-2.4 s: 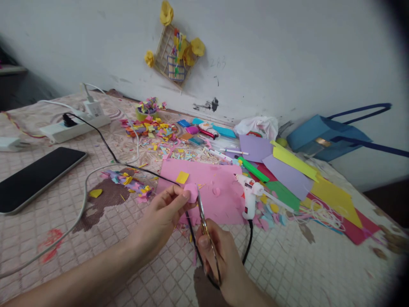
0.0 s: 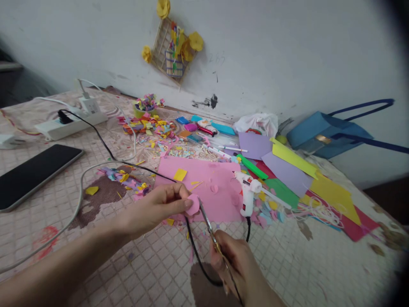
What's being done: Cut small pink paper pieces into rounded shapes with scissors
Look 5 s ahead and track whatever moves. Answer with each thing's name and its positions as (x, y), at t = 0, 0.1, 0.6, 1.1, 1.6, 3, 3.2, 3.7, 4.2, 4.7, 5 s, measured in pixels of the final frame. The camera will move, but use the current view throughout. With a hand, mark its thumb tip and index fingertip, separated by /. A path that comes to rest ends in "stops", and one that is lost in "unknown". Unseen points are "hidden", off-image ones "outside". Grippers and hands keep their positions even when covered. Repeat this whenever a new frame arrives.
gold-handled scissors: (213, 238) (214, 238) (214, 244) (216, 251) (219, 261) (232, 251) (226, 219) (212, 216) (221, 213) (213, 218) (216, 215)
small rounded pink paper piece: (192, 205) (192, 205) (192, 212) (192, 218) (190, 231) (191, 235) (196, 225) (197, 232) (201, 225) (199, 235) (200, 227)
left hand: (196, 203)/(189, 212) (197, 203)/(189, 212) (197, 209)/(188, 217) (196, 217)/(188, 222) (194, 229)/(183, 234) (197, 235)/(187, 241) (201, 221)/(191, 228) (204, 231)/(193, 237) (209, 233)/(202, 230) (205, 236)/(196, 240) (207, 229)/(197, 234)
right hand: (210, 254)/(218, 266) (209, 254)/(217, 266) (212, 265)/(218, 275) (218, 270)/(220, 282) (213, 293)/(230, 299) (224, 271)/(235, 282) (213, 230)/(218, 237) (198, 232)/(205, 235) (205, 222)/(210, 231) (198, 234)/(205, 238) (203, 227)/(209, 236)

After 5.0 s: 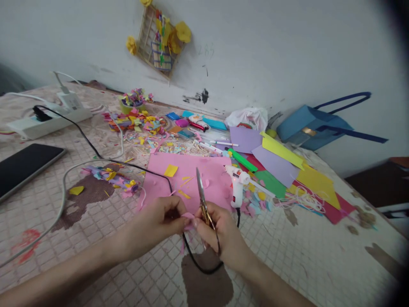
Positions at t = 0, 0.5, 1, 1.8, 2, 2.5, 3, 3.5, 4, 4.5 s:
gold-handled scissors: (204, 207) (209, 209) (203, 219) (203, 222) (203, 222) (204, 223) (206, 223) (207, 225) stops
small rounded pink paper piece: (189, 220) (183, 200) (178, 192) (179, 194) (178, 194) (179, 194) (179, 195) (177, 198) stops
left hand: (195, 221)/(186, 227) (186, 196)/(181, 206) (179, 190)/(176, 197) (180, 190)/(177, 197) (180, 190)/(176, 199) (181, 190)/(176, 198) (182, 193)/(176, 200) (184, 196)/(174, 205) (185, 199)/(173, 205) (183, 196)/(174, 203)
right hand: (191, 220)/(197, 228) (206, 211)/(203, 229) (203, 229)/(203, 244) (199, 235)/(210, 244) (200, 233)/(210, 244) (200, 233)/(211, 244) (205, 234)/(214, 247) (205, 240)/(219, 249) (199, 248)/(217, 253) (207, 249)/(220, 254)

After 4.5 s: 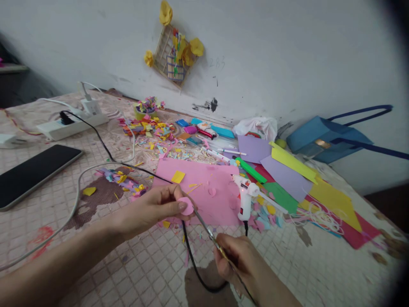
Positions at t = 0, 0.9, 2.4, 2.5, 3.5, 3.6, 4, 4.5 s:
gold-handled scissors: (214, 240) (214, 242) (212, 249) (214, 250) (213, 232) (218, 222) (221, 219) (215, 239)
small rounded pink paper piece: (185, 206) (191, 215) (182, 231) (182, 231) (196, 246) (199, 235) (198, 223) (191, 207)
left hand: (192, 205)/(183, 212) (196, 213)/(186, 220) (186, 230)/(176, 230) (186, 232)/(177, 233) (200, 244)/(191, 249) (204, 233)/(195, 239) (204, 223)/(197, 233) (195, 206)/(189, 213)
right hand: (215, 264)/(227, 270) (218, 257)/(226, 269) (213, 266)/(229, 279) (216, 266)/(229, 279) (202, 245)/(205, 249) (204, 233)/(208, 240) (209, 226)/(211, 238) (216, 251)/(218, 266)

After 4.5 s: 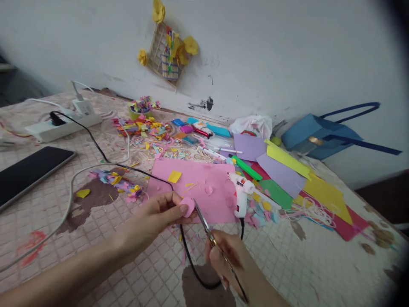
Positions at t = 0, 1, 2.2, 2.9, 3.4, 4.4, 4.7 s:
gold-handled scissors: (211, 237) (204, 232) (210, 238) (212, 245) (211, 249) (211, 253) (214, 258)
small rounded pink paper piece: (187, 206) (186, 207) (185, 210) (183, 218) (185, 223) (183, 230) (181, 239)
left hand: (191, 205)/(185, 213) (189, 207)/(187, 215) (190, 209)/(184, 216) (187, 218)/(183, 223) (190, 225)/(186, 229) (190, 233)/(182, 233) (187, 243)/(178, 243)
right hand: (211, 249)/(214, 264) (201, 247)/(209, 261) (205, 248)/(219, 265) (205, 265)/(226, 273) (217, 267)/(222, 279) (209, 268)/(225, 284) (217, 276)/(227, 296)

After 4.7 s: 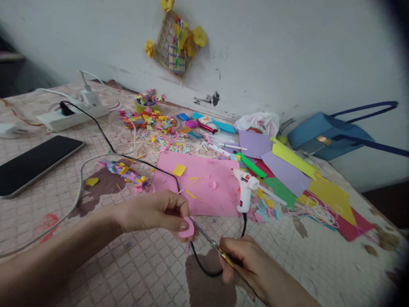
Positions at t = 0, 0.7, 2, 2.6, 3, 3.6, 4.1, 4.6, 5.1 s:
gold-handled scissors: (217, 248) (218, 254) (221, 236) (197, 218) (193, 225) (219, 206) (218, 210) (211, 221) (211, 221)
small rounded pink paper piece: (187, 228) (184, 238) (185, 234) (188, 241) (188, 244) (199, 213) (194, 201) (192, 196) (192, 196)
left hand: (193, 231)/(184, 231) (192, 243)/(187, 243) (193, 239)/(186, 238) (197, 241)/(193, 250) (192, 241)/(189, 249) (204, 212)/(198, 221) (198, 200)/(193, 210) (196, 195)/(190, 202) (193, 196)/(189, 203)
right hand: (220, 265)/(229, 283) (222, 278)/(232, 293) (215, 250)/(229, 265) (195, 236)/(203, 241) (196, 239)/(200, 243) (205, 213)/(207, 221) (215, 214)/(211, 229) (212, 235)/(214, 248) (207, 235)/(214, 247)

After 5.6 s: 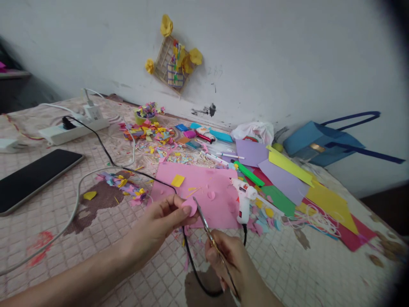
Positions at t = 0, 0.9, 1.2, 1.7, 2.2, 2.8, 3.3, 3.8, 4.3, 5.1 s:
gold-handled scissors: (209, 234) (213, 237) (214, 237) (217, 244) (219, 233) (202, 242) (217, 224) (216, 225) (208, 236) (206, 236)
small rounded pink paper piece: (190, 207) (190, 210) (190, 211) (188, 217) (191, 233) (189, 266) (199, 233) (196, 219) (192, 209) (190, 209)
left hand: (192, 207)/(187, 213) (194, 208)/(187, 215) (194, 209)/(185, 218) (194, 218)/(184, 222) (196, 236)/(188, 237) (198, 271)/(189, 275) (206, 236)/(200, 238) (199, 219)/(195, 227) (195, 209)/(192, 215) (191, 209)/(190, 218)
right hand: (205, 250)/(213, 260) (208, 252)/(219, 266) (211, 252)/(222, 266) (211, 261)/(232, 275) (220, 245)/(218, 263) (196, 264)/(198, 264) (202, 233)/(207, 242) (212, 230)/(212, 247) (211, 249)/(208, 267) (205, 251)/(204, 267)

